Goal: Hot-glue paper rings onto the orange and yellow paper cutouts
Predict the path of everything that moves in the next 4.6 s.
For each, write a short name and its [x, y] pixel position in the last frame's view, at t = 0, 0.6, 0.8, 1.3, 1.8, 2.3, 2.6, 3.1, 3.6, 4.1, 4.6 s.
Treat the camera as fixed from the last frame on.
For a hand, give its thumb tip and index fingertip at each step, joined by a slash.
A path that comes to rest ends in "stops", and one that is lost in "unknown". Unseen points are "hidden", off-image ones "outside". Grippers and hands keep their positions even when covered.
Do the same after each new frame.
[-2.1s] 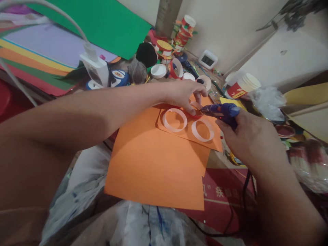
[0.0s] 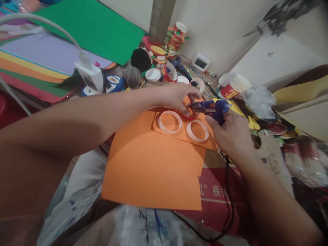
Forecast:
blue hot glue gun: [213, 109] [207, 109] [206, 110] [211, 110] [214, 111] [215, 111] [213, 111] [217, 111] [226, 106] [219, 106] [222, 106]
left hand: [187, 116]/[200, 101] [186, 116]/[201, 96] [186, 116]/[201, 96] [186, 116]/[201, 96] [186, 115]/[201, 95] [185, 114]/[199, 97] [186, 115]/[199, 98] [186, 115]/[199, 98] [196, 94]/[192, 93] [204, 150]/[199, 151] [186, 92]/[185, 96]
right hand: [206, 116]/[206, 113] [201, 116]/[201, 114] [200, 116]/[201, 114] [206, 119]/[209, 116] [209, 120]/[213, 120] [211, 120]/[214, 120] [210, 120]/[214, 118] [211, 122]/[218, 119] [219, 116]/[218, 114] [214, 115]/[214, 113] [217, 115]/[216, 114]

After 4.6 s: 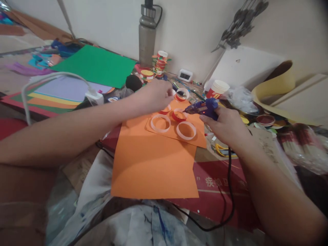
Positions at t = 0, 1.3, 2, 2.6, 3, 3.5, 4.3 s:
blue hot glue gun: [205, 108] [203, 109] [201, 114] stops
small orange card with paper rings: [176, 120] [177, 118] [173, 124] [175, 127] stops
left hand: [171, 101]/[171, 104] [163, 102]/[159, 102] [173, 91]/[175, 92] [177, 121]/[185, 114] [177, 122]/[186, 113] [176, 121]/[185, 110] [175, 121]/[183, 112]
right hand: [202, 116]/[202, 116] [201, 117]/[202, 119] [200, 122]/[201, 122] [197, 123]/[198, 121] [199, 123]/[201, 122] [199, 123]/[203, 122] [198, 123]/[199, 121]

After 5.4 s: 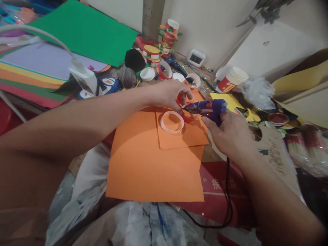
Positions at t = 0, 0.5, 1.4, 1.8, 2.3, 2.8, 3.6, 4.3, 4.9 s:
blue hot glue gun: [209, 109] [213, 111] [213, 110] [211, 108] [213, 107] [213, 106] [218, 107] [217, 112] [218, 108]
small orange card with paper rings: [180, 120] [180, 120] [180, 120] [180, 120] [180, 120] [180, 120] [181, 116] [185, 121] [188, 120]
left hand: [180, 112]/[192, 102] [181, 112]/[193, 101] [183, 112]/[193, 101] [182, 112]/[194, 101] [182, 113]/[194, 102] [182, 112]/[194, 101] [175, 85]/[178, 84] [174, 98]/[174, 96] [174, 99]/[172, 94]
right hand: [201, 116]/[205, 113] [209, 119]/[213, 120] [208, 119]/[212, 118] [204, 117]/[207, 114] [207, 117]/[211, 121] [206, 114]/[208, 113] [213, 117]/[214, 117] [212, 122]/[221, 127] [209, 117]/[212, 118]

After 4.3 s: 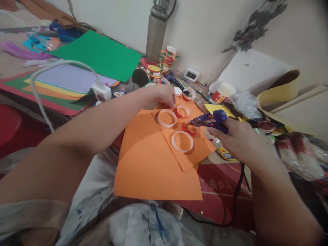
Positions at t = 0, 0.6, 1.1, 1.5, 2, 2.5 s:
blue hot glue gun: [211, 120] [211, 116] [208, 116] stops
left hand: [173, 108]/[173, 106] [174, 109]/[172, 105] [168, 108]/[164, 114] [170, 107]/[166, 111] [169, 105]/[165, 110] [170, 116]/[169, 116]
right hand: [208, 128]/[215, 132] [205, 124]/[207, 125] [203, 122]/[207, 121] [201, 122]/[204, 121] [201, 122]/[206, 122] [202, 123]/[207, 123]

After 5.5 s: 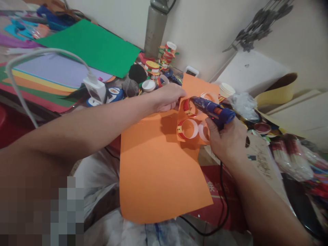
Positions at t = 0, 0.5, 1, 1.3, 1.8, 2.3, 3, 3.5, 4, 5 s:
small orange card with paper rings: [197, 109] [196, 108] [198, 108] [198, 108] [195, 100] [194, 101] [201, 88] [203, 98] [201, 99] [204, 98]
left hand: [186, 98]/[187, 97] [183, 97]/[186, 94] [186, 99]/[188, 96] [186, 98]/[188, 95] [184, 93]/[190, 87] [183, 94]/[187, 90] [186, 90]/[191, 82] [188, 100]/[198, 91] [189, 94]/[192, 90] [196, 100]/[194, 95]
right hand: [205, 119]/[209, 117] [205, 119]/[208, 116] [205, 119]/[210, 115] [208, 118]/[212, 112] [210, 119]/[215, 112] [208, 119]/[213, 116] [211, 119]/[214, 115] [210, 118]/[215, 114] [208, 118]/[213, 116] [207, 120]/[211, 116]

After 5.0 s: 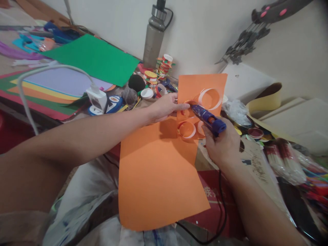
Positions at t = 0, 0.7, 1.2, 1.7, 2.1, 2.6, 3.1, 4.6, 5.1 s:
small orange card with paper rings: [199, 106] [199, 108] [199, 110] [201, 113] [201, 113] [196, 105] [201, 105] [186, 97] [188, 94]
left hand: [192, 107]/[190, 103] [191, 103]/[191, 105] [191, 99]/[187, 105] [194, 101]/[188, 107] [194, 104]/[191, 108] [193, 101]/[189, 102] [195, 102]/[193, 101] [184, 82]/[185, 87] [183, 85]/[187, 85]
right hand: [203, 127]/[207, 123] [202, 127]/[206, 122] [202, 126]/[205, 121] [202, 125]/[206, 119] [207, 124]/[213, 119] [208, 126]/[212, 123] [207, 126]/[209, 126] stops

